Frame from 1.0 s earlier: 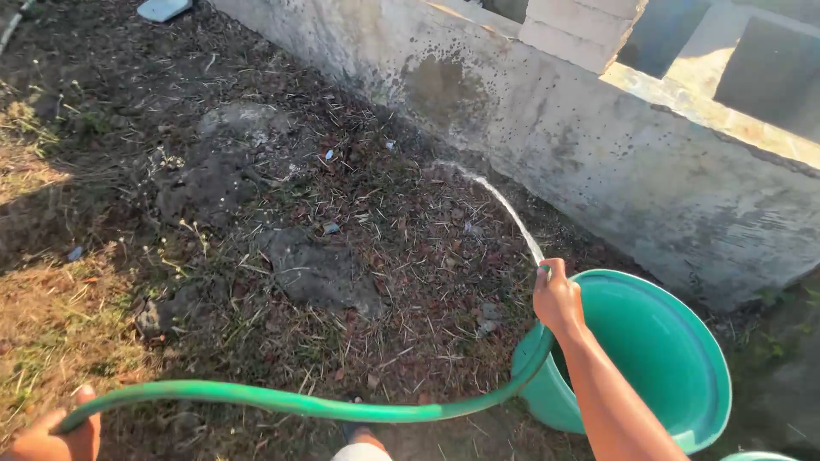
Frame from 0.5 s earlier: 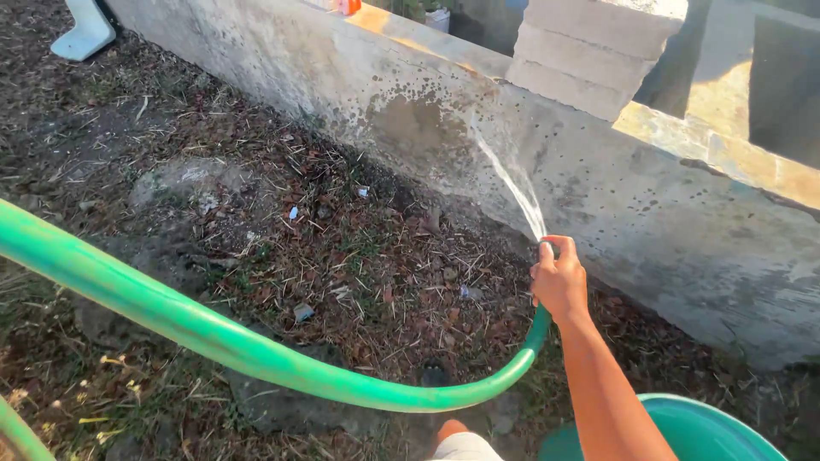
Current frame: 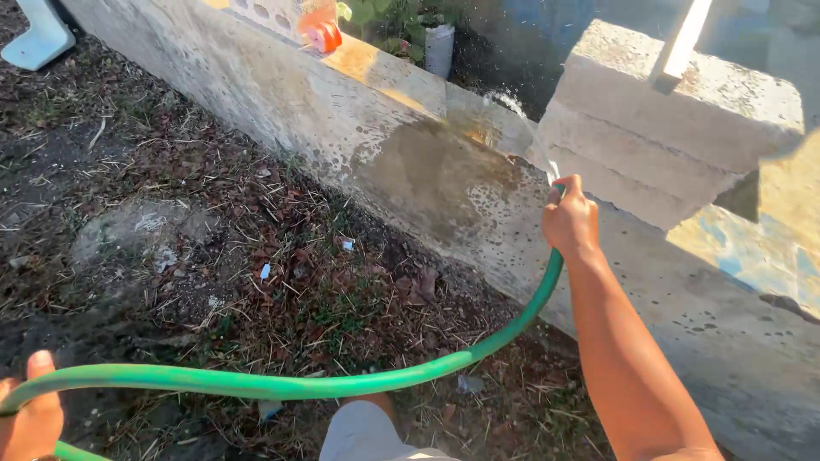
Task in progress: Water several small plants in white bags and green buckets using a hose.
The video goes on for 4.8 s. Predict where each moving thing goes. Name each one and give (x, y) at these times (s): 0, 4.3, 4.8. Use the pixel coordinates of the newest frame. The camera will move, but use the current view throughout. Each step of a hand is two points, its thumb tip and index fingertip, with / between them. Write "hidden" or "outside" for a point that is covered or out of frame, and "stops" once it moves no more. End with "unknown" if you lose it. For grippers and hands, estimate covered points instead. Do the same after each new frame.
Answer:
green garden hose: (346, 385) (419, 132) (426, 131)
right hand: (552, 191)/(559, 186) (391, 49)/(391, 53) (396, 50)/(394, 54)

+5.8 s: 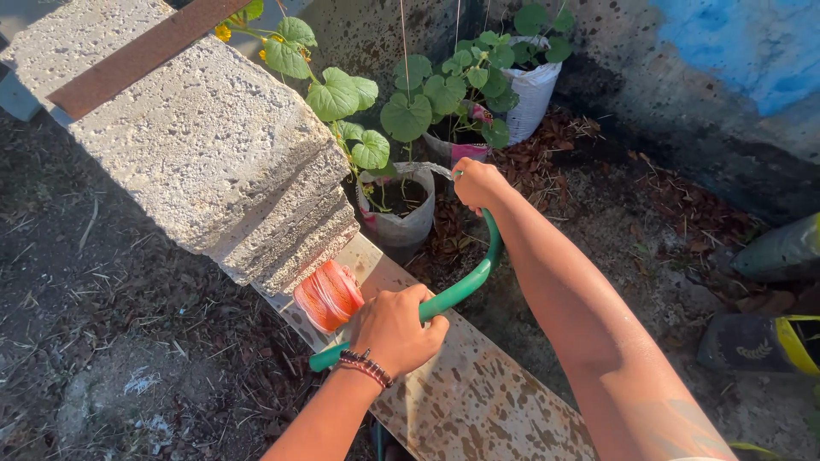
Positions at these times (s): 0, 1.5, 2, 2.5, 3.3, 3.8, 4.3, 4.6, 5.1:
left hand: (439, 315)/(426, 314) (473, 286)/(444, 296) (472, 286)/(442, 296) (473, 287)/(443, 298) (476, 290)/(445, 300) stops
right hand: (458, 177)/(455, 176) (453, 186)/(448, 182) (453, 187)/(448, 183) (453, 188)/(448, 184) (473, 193)/(468, 184) (475, 193)/(471, 186) (477, 197)/(471, 186) stops

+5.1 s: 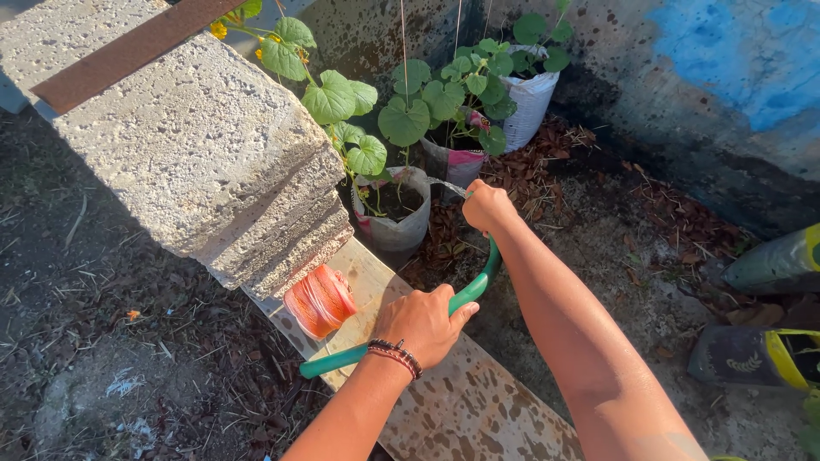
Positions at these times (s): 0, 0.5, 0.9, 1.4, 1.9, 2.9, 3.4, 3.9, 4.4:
green garden hose: (475, 288) (475, 288) (477, 289) (490, 288) (493, 288) (495, 289) (495, 289) (496, 291) (500, 295)
left hand: (474, 305)/(441, 315) (474, 306)/(442, 315) (476, 307)/(443, 316) (488, 306)/(456, 314) (490, 308)/(458, 315) (491, 310)/(460, 318) (492, 311)/(459, 318) (493, 314)/(461, 320) (496, 318)/(462, 324)
right hand: (476, 206)/(470, 192) (477, 207)/(470, 192) (476, 206)/(470, 192) (499, 183)/(500, 174) (507, 182)/(507, 174) (508, 183)/(510, 175) (514, 183)/(516, 175) (519, 184)/(522, 176) (523, 190)/(528, 181)

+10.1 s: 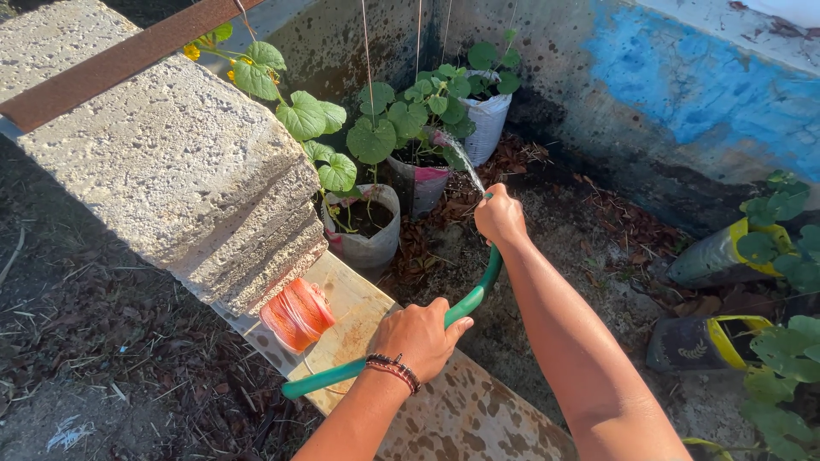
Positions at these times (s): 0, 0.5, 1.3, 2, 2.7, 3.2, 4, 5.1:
green garden hose: (475, 296) (478, 298) (486, 301) (503, 303) stops
left hand: (470, 319)/(438, 329) (472, 321)/(438, 332) (480, 326)/(446, 335) (499, 329)/(462, 336) stops
right hand: (487, 202)/(489, 194) (483, 208)/(486, 199) (484, 211)/(482, 204) (505, 213)/(508, 204) (495, 212)/(493, 204) (497, 206)/(497, 198) (506, 208)/(508, 202) (506, 206)/(508, 200)

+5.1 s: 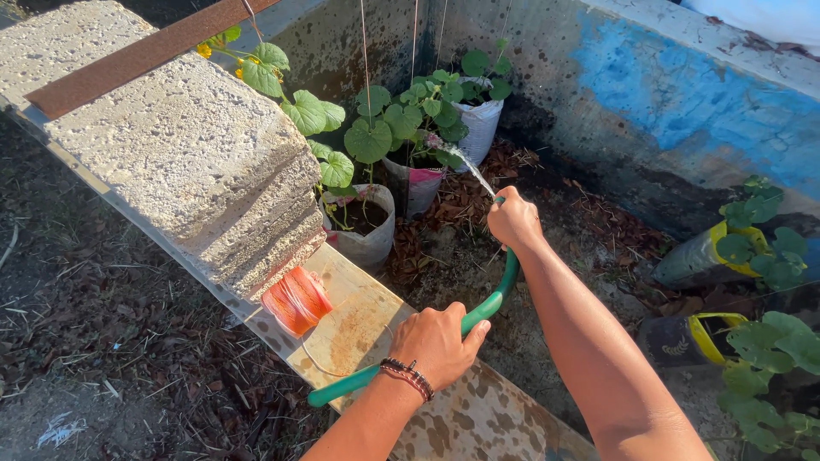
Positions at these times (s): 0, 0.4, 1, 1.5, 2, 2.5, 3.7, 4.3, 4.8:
green garden hose: (492, 302) (491, 304) (492, 304) (493, 304) (491, 305) (492, 304) (553, 296) (548, 294) (544, 294)
left hand: (486, 326)/(455, 335) (485, 325)/(456, 336) (487, 326)/(455, 337) (486, 327)/(455, 338) (485, 327)/(455, 337) (486, 327)/(456, 338) (554, 317)/(511, 319) (546, 316)/(507, 322) (543, 316)/(504, 322)
right hand: (497, 206)/(499, 200) (499, 207)/(500, 199) (498, 208)/(500, 203) (493, 212)/(497, 207) (492, 212)/(497, 208) (491, 212)/(496, 207) (564, 186)/(570, 181) (555, 188)/(560, 179) (551, 187)/(556, 180)

